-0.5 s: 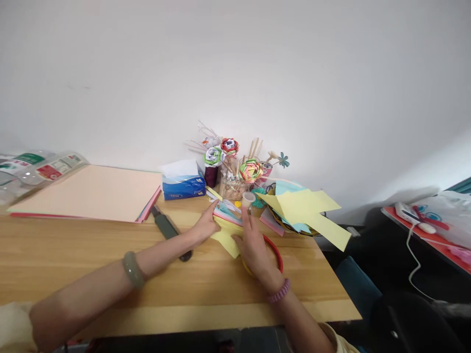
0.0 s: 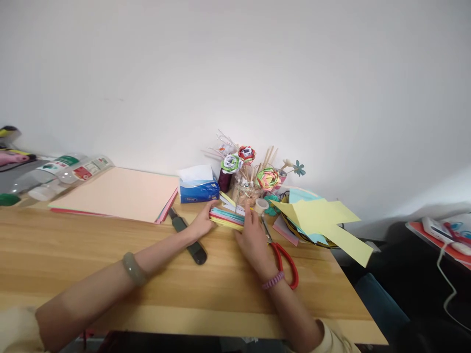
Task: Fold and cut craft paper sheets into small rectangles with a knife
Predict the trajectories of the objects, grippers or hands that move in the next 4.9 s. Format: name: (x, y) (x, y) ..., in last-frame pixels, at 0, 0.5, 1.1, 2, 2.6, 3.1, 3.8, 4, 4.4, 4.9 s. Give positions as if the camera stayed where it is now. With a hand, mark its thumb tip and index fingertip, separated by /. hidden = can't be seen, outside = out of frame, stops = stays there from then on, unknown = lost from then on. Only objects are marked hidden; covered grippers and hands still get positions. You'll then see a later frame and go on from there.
dark green utility knife: (187, 237) (187, 237) (187, 237) (187, 237) (187, 237) (187, 237) (198, 221) (213, 217) (220, 224) (220, 224)
stack of small multicolored paper rectangles: (227, 217) (231, 209) (229, 210) (233, 209) (231, 212) (236, 210) stops
peach paper sheet: (119, 193) (119, 193) (119, 193) (119, 193) (119, 193) (119, 193) (119, 186) (115, 183) (106, 192) (84, 278)
left hand: (217, 224)/(220, 201) (219, 222)/(220, 194) (220, 224)/(233, 204) (220, 218)/(229, 195) (217, 207)/(222, 197) (143, 192)/(150, 191) (124, 207)/(136, 206) (125, 202)/(128, 206) (100, 218)/(96, 224) (95, 279)/(79, 290)

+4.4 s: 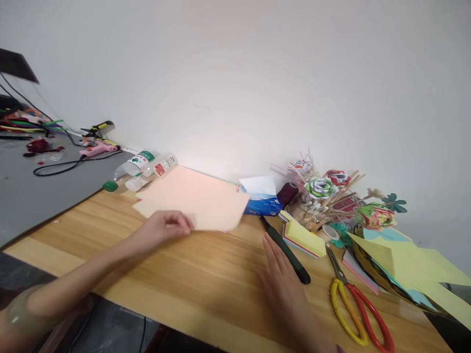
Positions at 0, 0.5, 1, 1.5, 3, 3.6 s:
peach paper sheet: (193, 200) (178, 286) (185, 276) (191, 292) (192, 288) (191, 288)
left hand: (192, 228)/(186, 231) (188, 290)/(173, 296) (187, 268)/(192, 272) (199, 266)/(210, 260) (194, 261)/(212, 251) (195, 260)/(213, 250)
right hand: (262, 268)/(262, 240) (258, 316)/(253, 327) (257, 281)/(249, 272) (202, 338)/(207, 284) (200, 327)/(207, 276) (204, 324)/(208, 274)

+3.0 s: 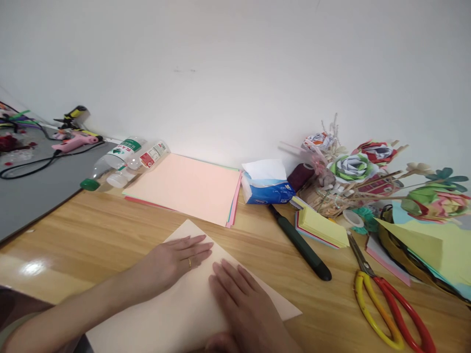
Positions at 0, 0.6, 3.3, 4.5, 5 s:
peach paper sheet: (193, 299) (192, 298) (213, 292) (204, 294) (192, 294)
left hand: (194, 265)/(214, 253) (195, 263)/(215, 251) (192, 287)/(214, 254) (189, 277)/(214, 257) (196, 271)/(218, 252)
right hand: (204, 346)/(211, 281) (210, 340)/(211, 278) outside/(274, 322) (234, 351)/(241, 306) (195, 340)/(217, 270)

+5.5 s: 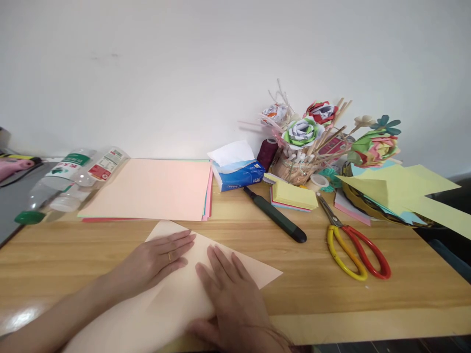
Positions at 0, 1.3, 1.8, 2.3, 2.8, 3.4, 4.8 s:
peach paper sheet: (173, 292) (180, 288) (175, 289) (177, 290) (179, 287) (187, 285) (185, 288)
left hand: (182, 261)/(198, 241) (178, 279)/(197, 247) (178, 262)/(195, 246) (176, 262)/(195, 246) (172, 285)/(194, 247) (171, 291)/(193, 248) (172, 282)/(193, 249)
right hand: (191, 325)/(198, 267) (239, 304)/(234, 267) (262, 290)/(248, 268) (275, 290)/(258, 270) (288, 284)/(274, 275) (237, 345)/(240, 292) (274, 307)/(266, 272)

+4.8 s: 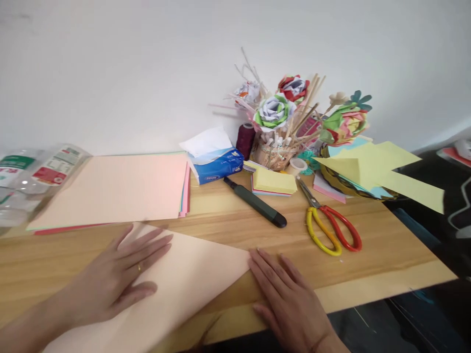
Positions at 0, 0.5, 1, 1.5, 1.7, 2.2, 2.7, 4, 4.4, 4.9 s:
peach paper sheet: (160, 289) (143, 293) (141, 296) (147, 294) (147, 290) (143, 296) (147, 287) (160, 289) (157, 290) (156, 287)
left hand: (150, 284)/(169, 248) (152, 283)/(167, 243) (148, 274)/(167, 243) (145, 281)/(164, 245) (146, 281)/(164, 245) (157, 263)/(175, 236) (153, 247)/(175, 235) (168, 256)/(178, 231) (168, 254)/(179, 230) (167, 251)/(178, 229)
right hand: (255, 293)/(247, 260) (258, 287)/(247, 260) (260, 287)/(243, 259) (269, 290)/(262, 253) (284, 281)/(285, 245) (192, 344)/(191, 266) (175, 303)/(178, 253) (242, 266)/(238, 228) (226, 271)/(228, 230) outside

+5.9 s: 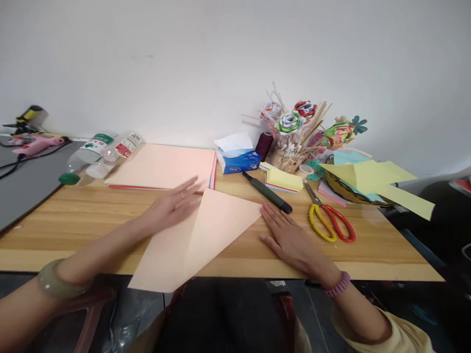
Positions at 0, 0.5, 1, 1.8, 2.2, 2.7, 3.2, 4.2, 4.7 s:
peach paper sheet: (193, 235) (232, 220) (232, 218) (230, 219) (230, 216) (224, 239) (212, 278) (227, 243) (231, 217)
left hand: (194, 202)/(202, 188) (296, 290)/(292, 253) (271, 294)/(260, 251) (214, 252)/(220, 229) (258, 281)/(240, 232) (183, 270)/(183, 282) (194, 285)/(192, 248) (185, 233)/(195, 235) (186, 230)/(181, 238)
right hand: (259, 234)/(260, 208) (298, 275)/(289, 251) (290, 275)/(283, 247) stops

